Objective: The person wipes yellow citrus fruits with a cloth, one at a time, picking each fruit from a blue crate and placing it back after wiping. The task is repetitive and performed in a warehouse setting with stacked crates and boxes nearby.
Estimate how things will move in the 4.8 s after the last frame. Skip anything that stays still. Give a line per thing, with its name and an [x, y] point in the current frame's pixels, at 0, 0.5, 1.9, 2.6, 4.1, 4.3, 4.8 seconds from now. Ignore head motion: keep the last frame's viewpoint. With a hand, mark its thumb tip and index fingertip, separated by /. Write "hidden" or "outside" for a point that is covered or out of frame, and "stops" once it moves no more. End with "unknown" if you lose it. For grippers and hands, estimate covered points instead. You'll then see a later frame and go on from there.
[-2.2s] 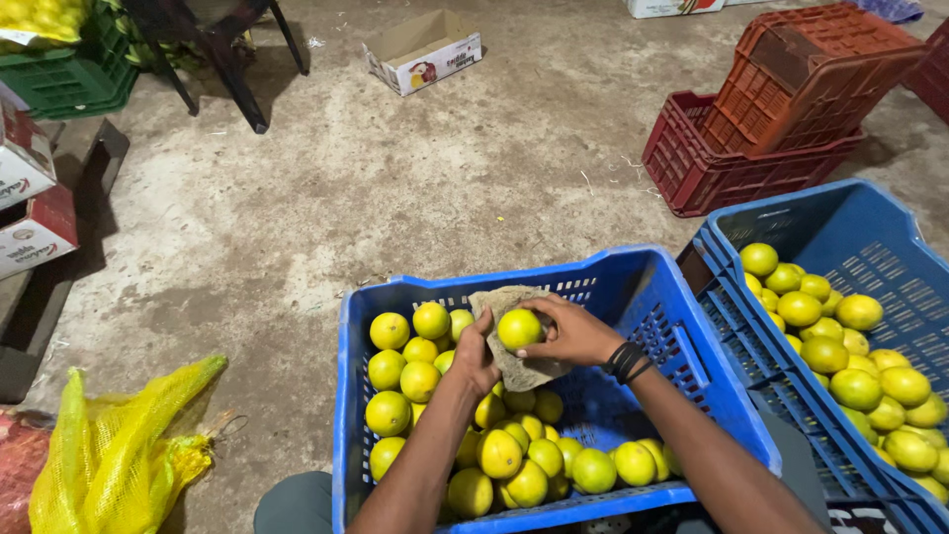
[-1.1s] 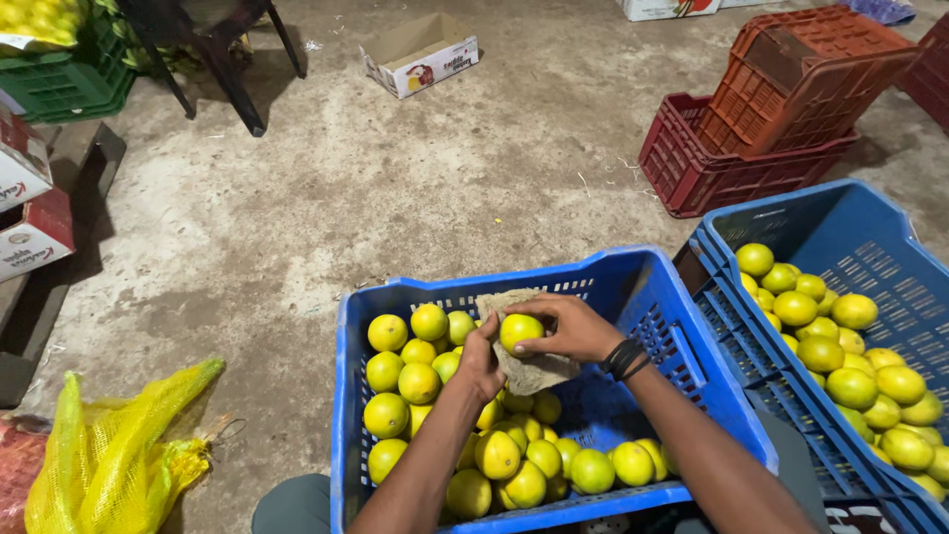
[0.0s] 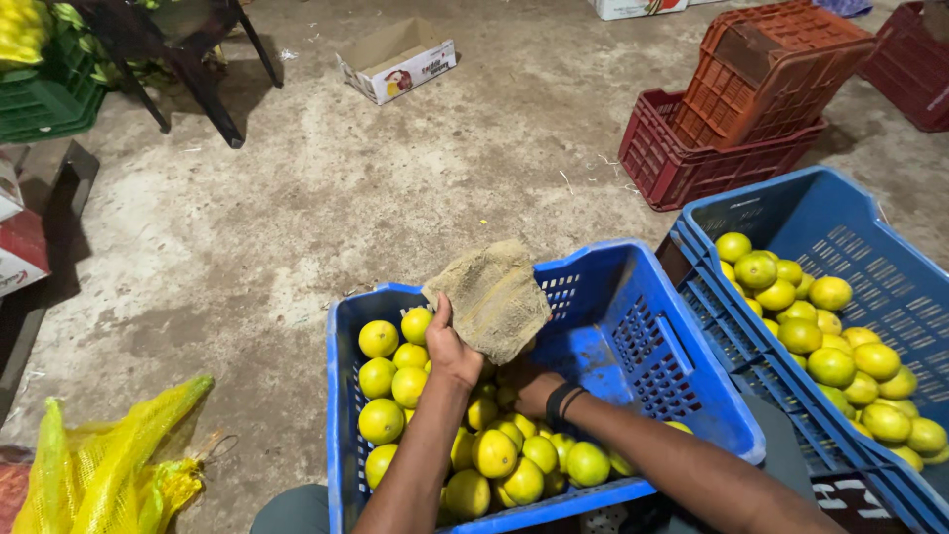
beige wiping cloth: [491, 300] [494, 303] [499, 333] [498, 333] [501, 333] [505, 306] [507, 305]
yellow citrus fruit: [507, 395] [510, 379] [489, 304] [493, 310] [498, 307] [487, 327] [496, 325]
left hand: [440, 292]/[469, 276] [443, 295]/[473, 279] [466, 308]/[496, 297] [464, 306]/[493, 294] [466, 300]/[497, 289] stops
right hand: [509, 406]/[503, 388] [512, 397]/[503, 348] [499, 318]/[503, 282] [498, 338]/[489, 294] [499, 332]/[500, 288] [501, 349]/[490, 305] [513, 349]/[498, 299]

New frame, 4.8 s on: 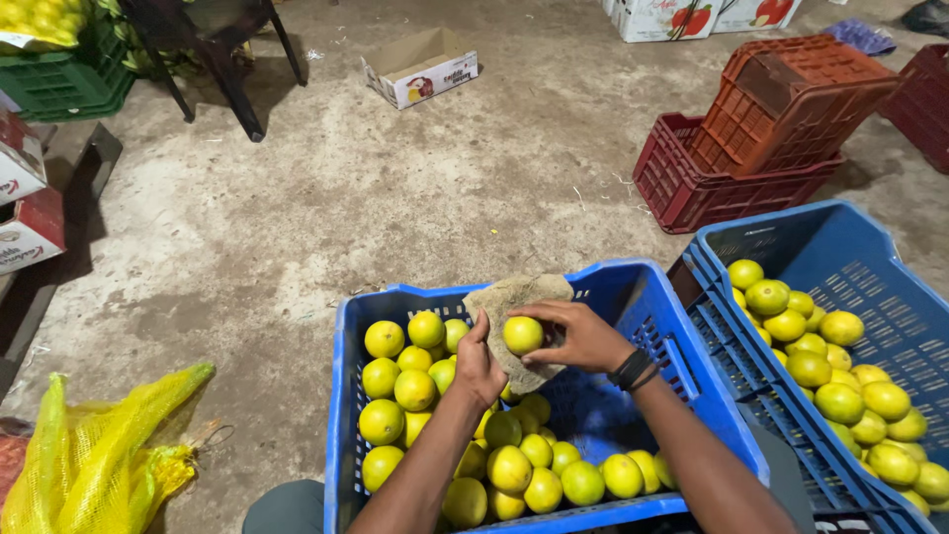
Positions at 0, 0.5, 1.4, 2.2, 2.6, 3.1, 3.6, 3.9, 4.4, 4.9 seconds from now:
beige wiping cloth: [522, 314] [531, 341] [523, 345] [524, 347] [523, 351] [520, 345] [519, 342] [525, 350] [518, 347] [519, 345]
yellow citrus fruit: [522, 334] [526, 328] [533, 308] [532, 313] [522, 324] [531, 309] [534, 308] [526, 327] [523, 317] [529, 313]
right hand: [528, 359]/[516, 309] [521, 358]/[515, 307] [519, 336]/[522, 296] [524, 340]/[526, 297] [524, 346]/[516, 305] [522, 338]/[522, 294] [519, 325]/[530, 287] [525, 350]/[516, 307] [518, 342]/[514, 299] [521, 341]/[520, 300]

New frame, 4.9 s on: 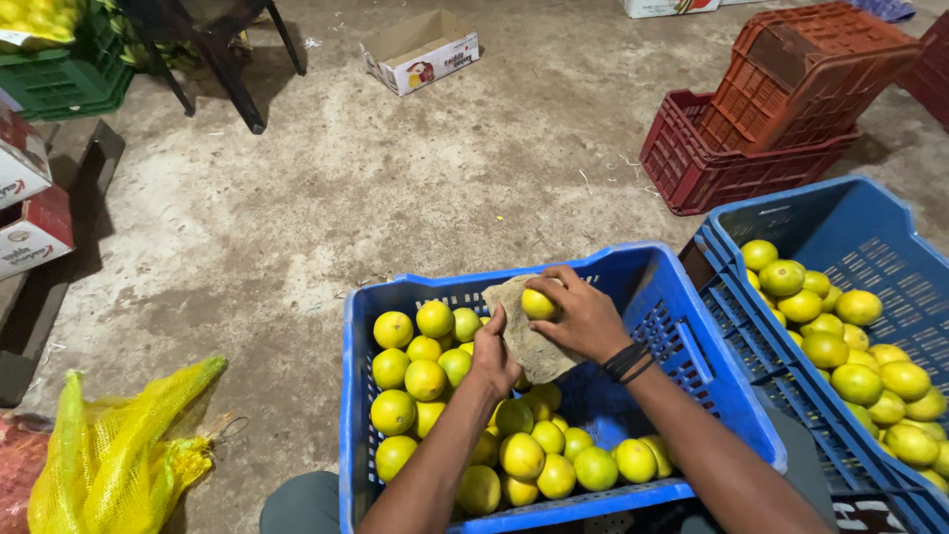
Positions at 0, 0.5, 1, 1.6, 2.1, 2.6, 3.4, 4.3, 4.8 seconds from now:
yellow citrus fruit: [538, 303] [543, 302] [536, 306] [535, 317] [531, 325] [529, 334] [526, 321] [525, 327] [529, 333]
right hand: [530, 331]/[528, 290] [533, 329]/[538, 285] [534, 332]/[537, 290] [538, 342]/[525, 303] [533, 347]/[519, 303] [532, 358]/[517, 316] [527, 344]/[517, 302] [524, 343]/[521, 308] [527, 346]/[525, 314]

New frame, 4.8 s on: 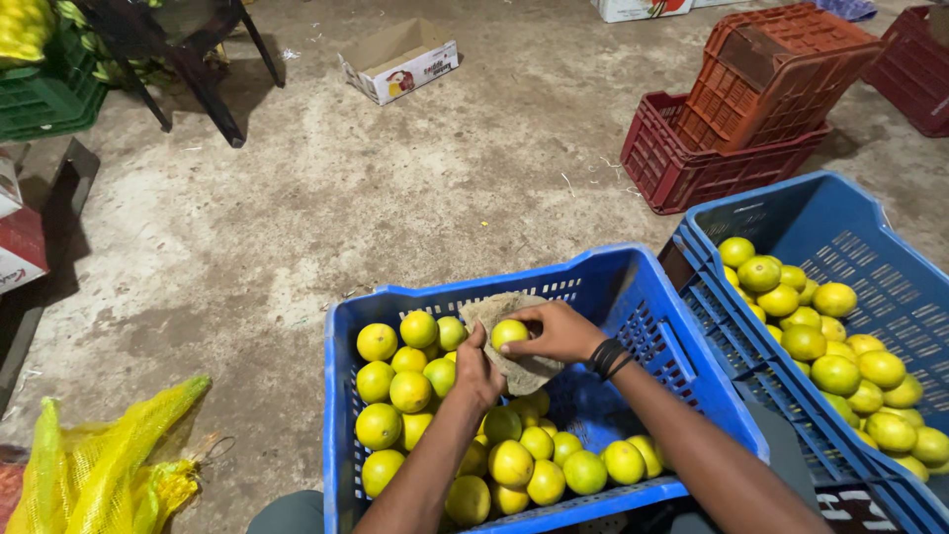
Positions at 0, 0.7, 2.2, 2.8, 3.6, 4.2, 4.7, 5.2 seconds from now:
yellow citrus fruit: [509, 337] [671, 244] hidden hidden hidden hidden hidden hidden
yellow citrus fruit: hidden hidden [566, 299] [506, 313] [506, 339] [505, 325] [513, 324] [511, 319]
right hand: [508, 350]/[504, 318] [645, 248]/[683, 217] [562, 303]/[554, 286] [510, 316]/[512, 292] [500, 349]/[495, 320] [513, 320]/[515, 298] [504, 341]/[517, 310] [508, 338]/[515, 306]

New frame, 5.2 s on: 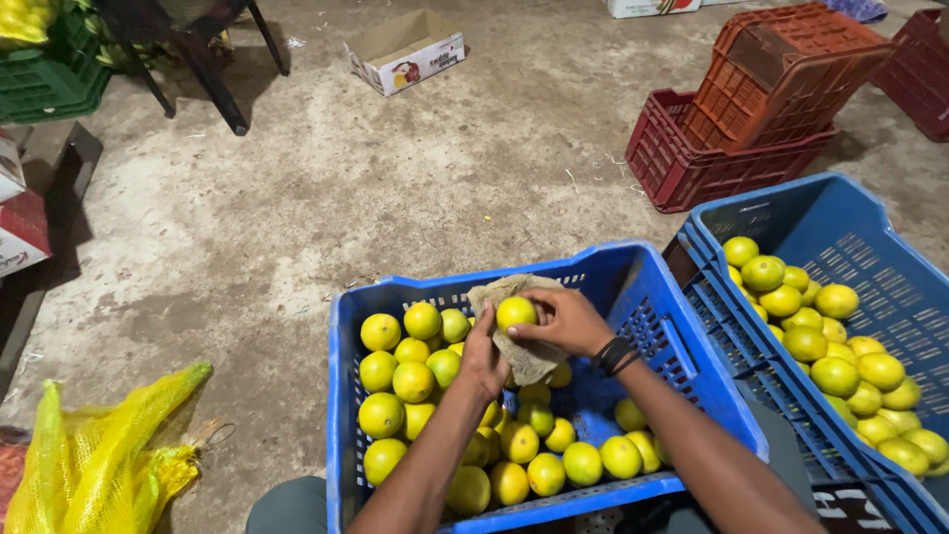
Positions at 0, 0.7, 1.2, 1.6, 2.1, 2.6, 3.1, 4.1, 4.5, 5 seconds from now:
beige wiping cloth: [519, 335] [511, 328] [509, 322] [510, 318] [509, 306] [510, 307] [514, 328] stops
yellow citrus fruit: [516, 314] [520, 300] [509, 309] [511, 309] [506, 321] [511, 320] [515, 303] [511, 307] [518, 292] [519, 295]
left hand: [488, 303]/[520, 298] [479, 298]/[508, 291] [477, 297]/[507, 288] [480, 298]/[506, 288] [475, 296]/[506, 290] [478, 297]/[512, 292] [484, 299]/[502, 289] [484, 304]/[508, 295] stops
right hand: [513, 333]/[520, 301] [520, 326]/[520, 279] [507, 343]/[510, 282] [513, 341]/[497, 300] [513, 347]/[502, 298] [511, 347]/[500, 300] [521, 327]/[507, 284] [509, 335]/[507, 287] [513, 322]/[514, 275] [508, 311]/[521, 269]

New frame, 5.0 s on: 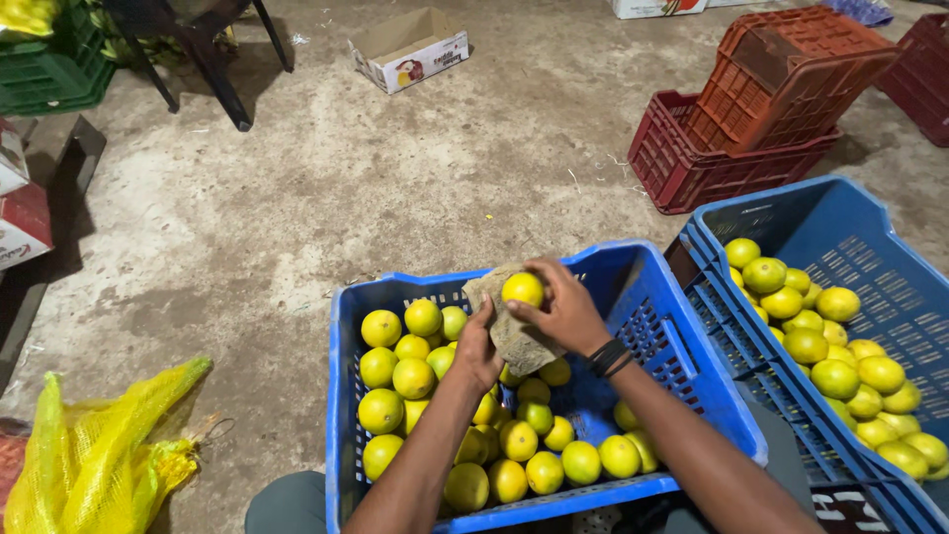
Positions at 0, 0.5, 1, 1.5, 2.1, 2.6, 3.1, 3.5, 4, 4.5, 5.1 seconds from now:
yellow citrus fruit: [522, 292] [518, 309] [514, 319] [509, 329] [521, 313] [525, 306] [529, 297] [529, 299] [523, 308] [522, 303] hidden
right hand: [511, 307]/[525, 266] [524, 337]/[513, 282] [508, 338]/[505, 288] [517, 353]/[502, 309] [526, 333]/[516, 292] [519, 326]/[520, 286] [522, 320]/[533, 272] [525, 322]/[528, 281] [514, 340]/[526, 284] [520, 330]/[521, 284] [696, 237]/[737, 209]

